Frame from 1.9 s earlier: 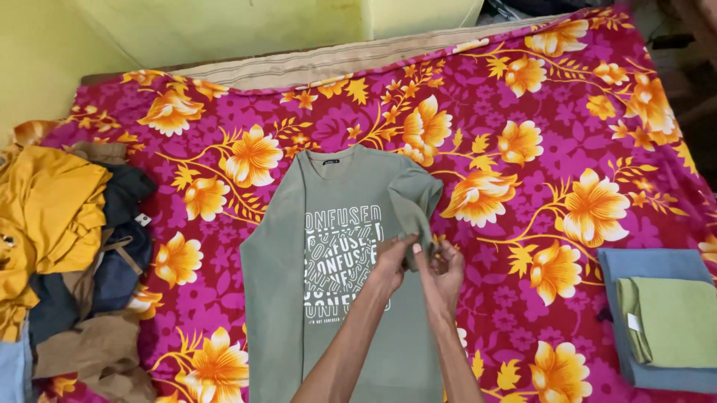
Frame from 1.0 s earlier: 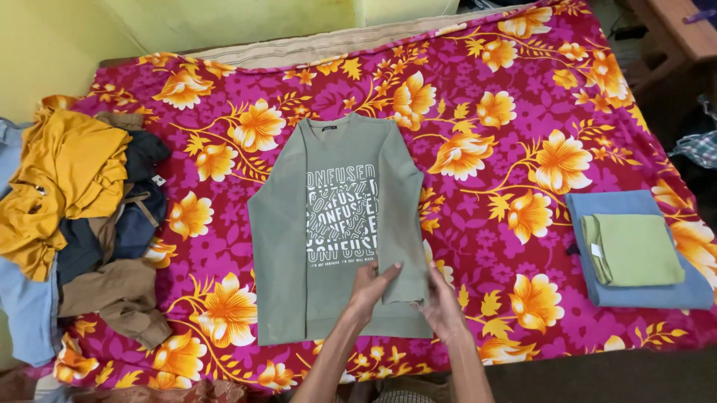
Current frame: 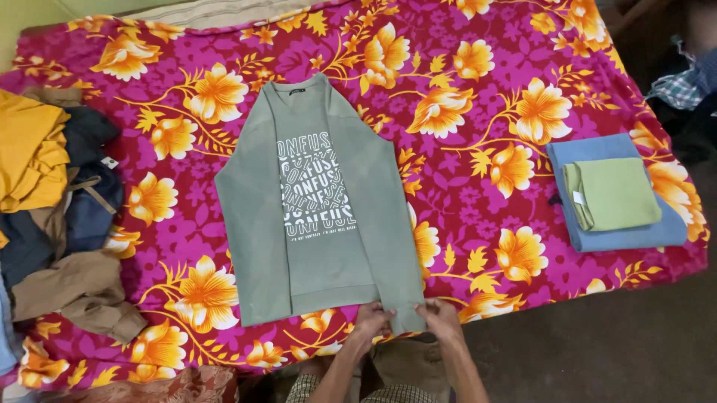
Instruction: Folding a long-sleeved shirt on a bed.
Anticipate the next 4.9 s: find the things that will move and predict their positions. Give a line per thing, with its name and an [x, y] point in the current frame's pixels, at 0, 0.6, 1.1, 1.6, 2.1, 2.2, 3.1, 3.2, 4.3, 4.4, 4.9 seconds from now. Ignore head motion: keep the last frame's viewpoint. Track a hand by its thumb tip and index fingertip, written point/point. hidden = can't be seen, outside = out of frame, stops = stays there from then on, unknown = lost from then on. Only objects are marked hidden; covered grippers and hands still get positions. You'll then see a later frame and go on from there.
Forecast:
sage green long-sleeved shirt with white lettering: [315, 201] [305, 202] [309, 202] [315, 189] [315, 177] [314, 177] [326, 179] [325, 181] [317, 173] [316, 174] [318, 180]
left hand: [394, 311]/[394, 311] [387, 315]/[389, 311] [385, 320]/[381, 330] [399, 253]/[403, 230] [392, 239]/[407, 215] [391, 232]/[404, 208] [385, 164]/[396, 142] [385, 160]/[395, 141] [398, 212]/[397, 190] [396, 215]/[394, 192] [376, 203]/[375, 182]
right hand: [418, 305]/[419, 305] [420, 310]/[417, 310] [418, 317]/[420, 316] [382, 259]/[398, 238] [377, 265]/[405, 247] [376, 267]/[406, 250] [366, 171]/[382, 154] [365, 171]/[385, 154] [381, 263]/[397, 242] [380, 262]/[397, 241] [370, 199]/[380, 178]

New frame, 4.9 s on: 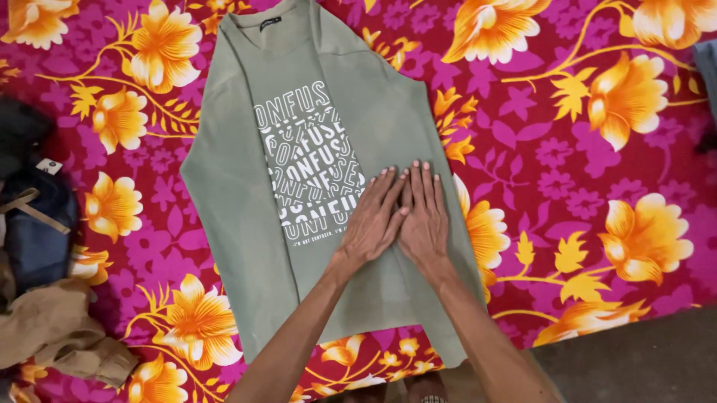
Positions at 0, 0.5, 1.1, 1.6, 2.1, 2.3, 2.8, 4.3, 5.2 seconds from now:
sage green long-sleeved shirt with white lettering: [316, 181] [327, 179] [329, 182] [313, 177] [314, 183] [316, 182] [319, 192] [332, 231] [317, 210]
left hand: [404, 209]/[401, 176] [374, 128]/[361, 97] [349, 104]/[343, 75] [354, 60]/[337, 28] [383, 107]/[374, 76] [409, 166]/[403, 133] [435, 282]/[418, 244] [444, 348]/[428, 357] [406, 308]/[411, 290]
right hand: [396, 202]/[409, 170] [388, 125]/[400, 90] [428, 88]/[437, 90] [368, 115]/[376, 90] [376, 147]/[411, 119] [390, 197]/[417, 165] [435, 316]/[458, 288] [490, 333]/[486, 328] [419, 296]/[425, 271]

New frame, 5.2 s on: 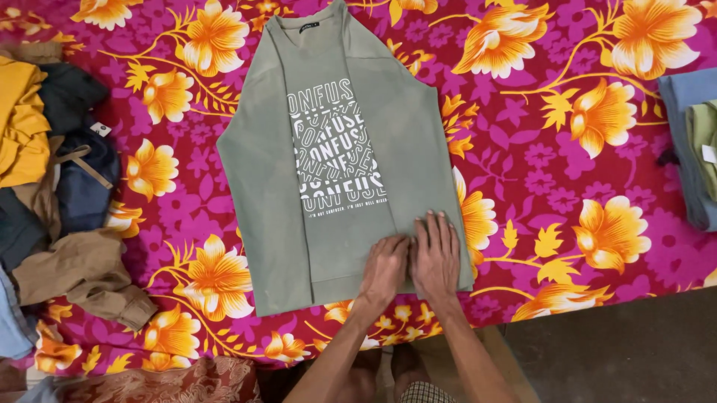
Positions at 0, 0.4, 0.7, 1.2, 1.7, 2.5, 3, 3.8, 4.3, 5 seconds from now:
sage green long-sleeved shirt with white lettering: [337, 162] [333, 160] [328, 164] [332, 172] [324, 160] [320, 160] [314, 155] [309, 143] [315, 147] [328, 155]
left hand: [403, 254]/[408, 240] [387, 264]/[388, 251] [311, 227]/[301, 208] [286, 173]/[271, 151] [296, 111]/[273, 88] [343, 70]/[329, 54] [368, 93]/[367, 64] [373, 91]/[372, 70] [385, 83]/[384, 55] [376, 128]/[367, 134]
right hand: [415, 241]/[421, 220] [409, 254]/[425, 227] [395, 219]/[400, 194] [366, 151]/[372, 120] [339, 91]/[345, 60] [410, 82]/[412, 77] [408, 109]/[418, 107] [378, 110]/[380, 89] [381, 111]/[401, 84] [412, 110]/[411, 96]

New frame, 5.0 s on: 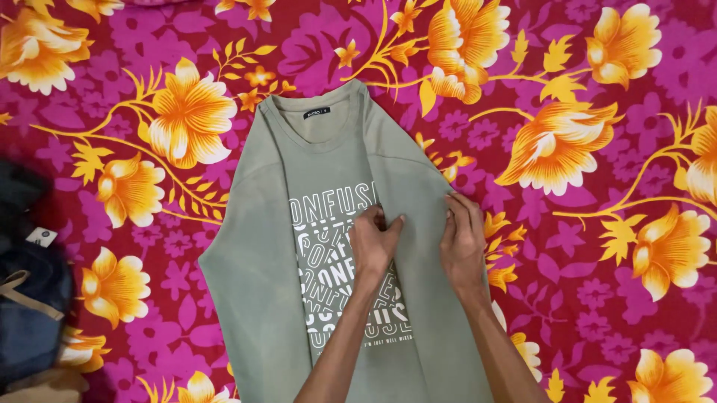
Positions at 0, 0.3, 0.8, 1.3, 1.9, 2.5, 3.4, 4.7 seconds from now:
left hand: [402, 219]/[388, 221] [396, 222]/[391, 221] [399, 236]/[396, 243] [400, 218]/[383, 211] [397, 221]/[375, 205] [439, 213]/[437, 177] [425, 195]/[432, 167] [334, 190]/[315, 157]
right hand: [451, 213]/[450, 197] [450, 223]/[444, 202] [415, 233]/[448, 187] [431, 221]/[460, 184] [432, 217]/[458, 185] [441, 214]/[463, 184] [417, 240]/[446, 213] [416, 202]/[435, 176]

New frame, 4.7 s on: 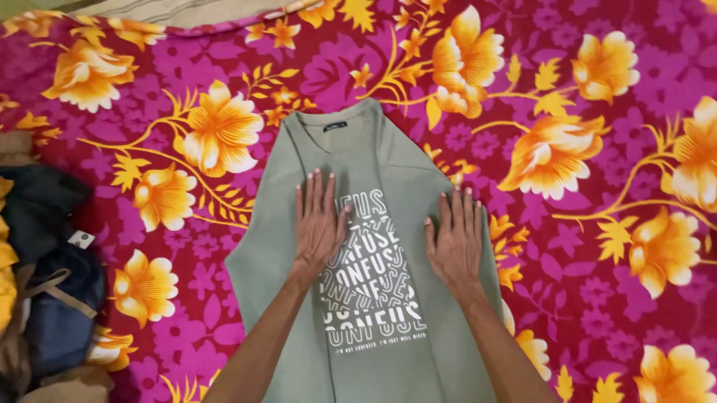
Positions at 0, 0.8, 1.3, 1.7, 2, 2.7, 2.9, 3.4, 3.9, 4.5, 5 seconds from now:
sage green long-sleeved shirt with white lettering: [364, 263] [372, 257] [372, 296] [382, 336] [385, 337] [389, 342] [390, 335] [386, 329] [382, 329] [382, 327] [379, 319]
left hand: [348, 207]/[329, 175] [297, 151]/[293, 150] [284, 228]/[297, 223] [323, 313]/[305, 310] [329, 329]/[312, 322] [274, 259]/[256, 259] [270, 255]/[246, 251] [370, 267]/[352, 237] [327, 276]/[288, 260] [305, 262]/[264, 243] [310, 330]/[276, 314]
right hand: [428, 219]/[446, 194] [388, 124]/[394, 121] [438, 189]/[428, 183] [442, 289]/[446, 270] [433, 318]/[440, 292] [454, 215]/[468, 203] [459, 212]/[467, 195] [365, 259]/[362, 226] [375, 256]/[392, 218] [420, 230]/[453, 195] [449, 313]/[479, 284]

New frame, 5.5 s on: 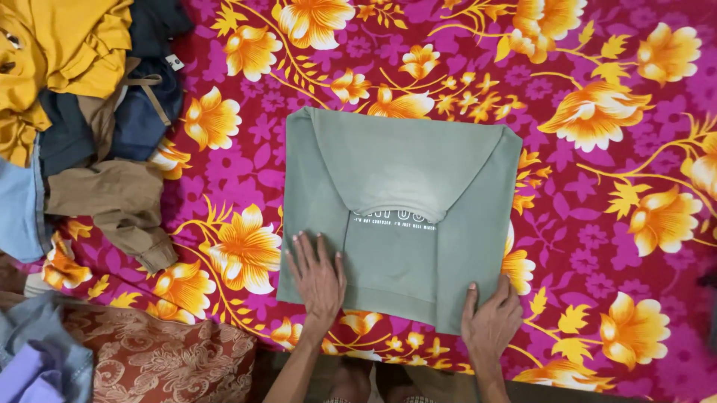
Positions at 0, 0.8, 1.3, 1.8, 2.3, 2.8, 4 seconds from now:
sage green long-sleeved shirt with white lettering: [397, 218] [396, 226] [398, 232] [394, 235] [379, 237] [346, 221] [329, 212]
left hand: [338, 254]/[317, 233] [487, 332]/[461, 308] [451, 328]/[456, 312] [447, 319]/[437, 312] [381, 314]/[377, 300] [309, 308]/[306, 300] [290, 251]/[276, 245]
right hand: [475, 286]/[510, 274] [476, 334]/[466, 322] [489, 310]/[476, 300] [488, 255]/[467, 239] [506, 174]/[482, 166] [348, 121]/[354, 105] [315, 131]/[327, 101]

